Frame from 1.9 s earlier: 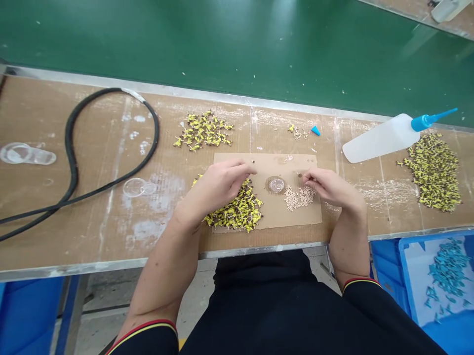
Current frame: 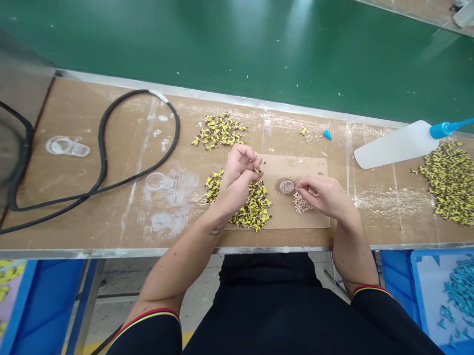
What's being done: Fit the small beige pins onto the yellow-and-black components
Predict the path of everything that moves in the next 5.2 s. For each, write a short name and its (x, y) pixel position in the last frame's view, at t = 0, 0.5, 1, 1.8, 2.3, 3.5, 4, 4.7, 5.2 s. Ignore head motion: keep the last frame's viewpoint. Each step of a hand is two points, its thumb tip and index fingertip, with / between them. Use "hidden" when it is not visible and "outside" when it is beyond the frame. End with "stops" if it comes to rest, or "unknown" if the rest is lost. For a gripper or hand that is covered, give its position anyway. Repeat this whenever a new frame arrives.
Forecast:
yellow-and-black component: (258, 172) (269, 166) (268, 167) (284, 183) (284, 190) (294, 193) (293, 192) (292, 194) (213, 139)
small beige pin: (295, 188) (293, 188) (291, 185) (305, 187) (304, 190) hidden hidden hidden hidden
left hand: (259, 178)/(250, 161) (273, 169)/(267, 159) (273, 171)/(267, 166) (290, 190)/(283, 176) (294, 199)/(280, 190) (297, 196)/(292, 196) (292, 194)/(294, 198) (286, 199)/(287, 202) (216, 138)/(220, 136)
right hand: (299, 188)/(299, 193) (296, 188)/(295, 192) (293, 187)/(293, 190) (306, 187)/(306, 191) (304, 192)/(305, 194) (297, 195)/(299, 199) (295, 194)/(298, 198) (292, 196)/(295, 197) (322, 181)/(324, 173)

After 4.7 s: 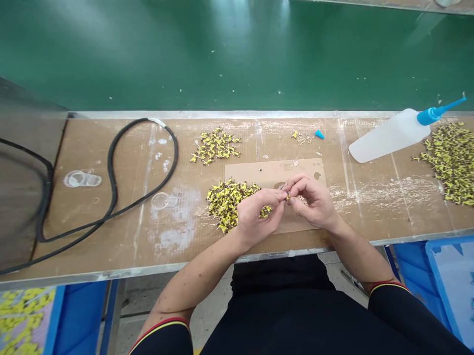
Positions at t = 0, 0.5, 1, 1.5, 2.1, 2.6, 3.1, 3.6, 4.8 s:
yellow-and-black component: (287, 197) (208, 154) hidden hidden hidden hidden hidden hidden hidden
yellow-and-black component: hidden hidden hidden hidden (262, 193) (260, 187) (254, 182) (272, 199) (288, 200)
left hand: (283, 203)/(282, 207) (211, 153)/(215, 150) (247, 186)/(252, 185) (262, 196)/(262, 193) (261, 196)/(260, 195) (254, 187)/(257, 190) (248, 180)/(250, 185) (269, 196)/(274, 202) (284, 199)/(285, 206)
right hand: (288, 200)/(290, 201) (315, 181)/(315, 173) (324, 172)/(321, 177) (308, 194)/(309, 195) (311, 189)/(312, 194) (310, 192)/(311, 197) (315, 189)/(316, 193) (304, 194)/(302, 197) (294, 199)/(291, 202)

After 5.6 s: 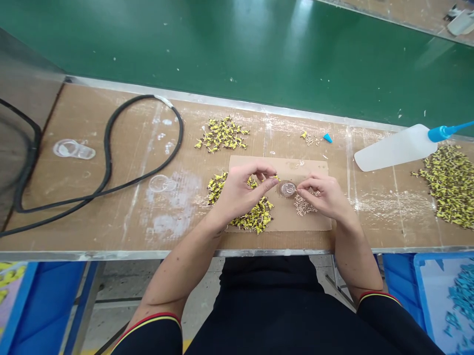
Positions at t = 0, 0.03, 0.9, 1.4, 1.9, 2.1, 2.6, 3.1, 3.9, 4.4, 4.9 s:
yellow-and-black component: (277, 178) (277, 178) (277, 179) (277, 180) (277, 180) (276, 180) (276, 179) (277, 180) (297, 196) stops
left hand: (277, 179)/(275, 177) (277, 179)/(275, 177) (276, 180)/(275, 179) (277, 180)/(275, 179) (277, 181)/(275, 180) (277, 181)/(276, 180) (278, 181)/(275, 181) (278, 181)/(278, 181) (297, 198)/(298, 200) stops
right hand: (298, 189)/(297, 194) (298, 189)/(297, 194) (298, 190)/(298, 195) (298, 191)/(298, 196) (298, 191)/(297, 196) (298, 191)/(297, 197) (297, 192)/(296, 196) (300, 190)/(299, 196) (304, 198)/(304, 202) stops

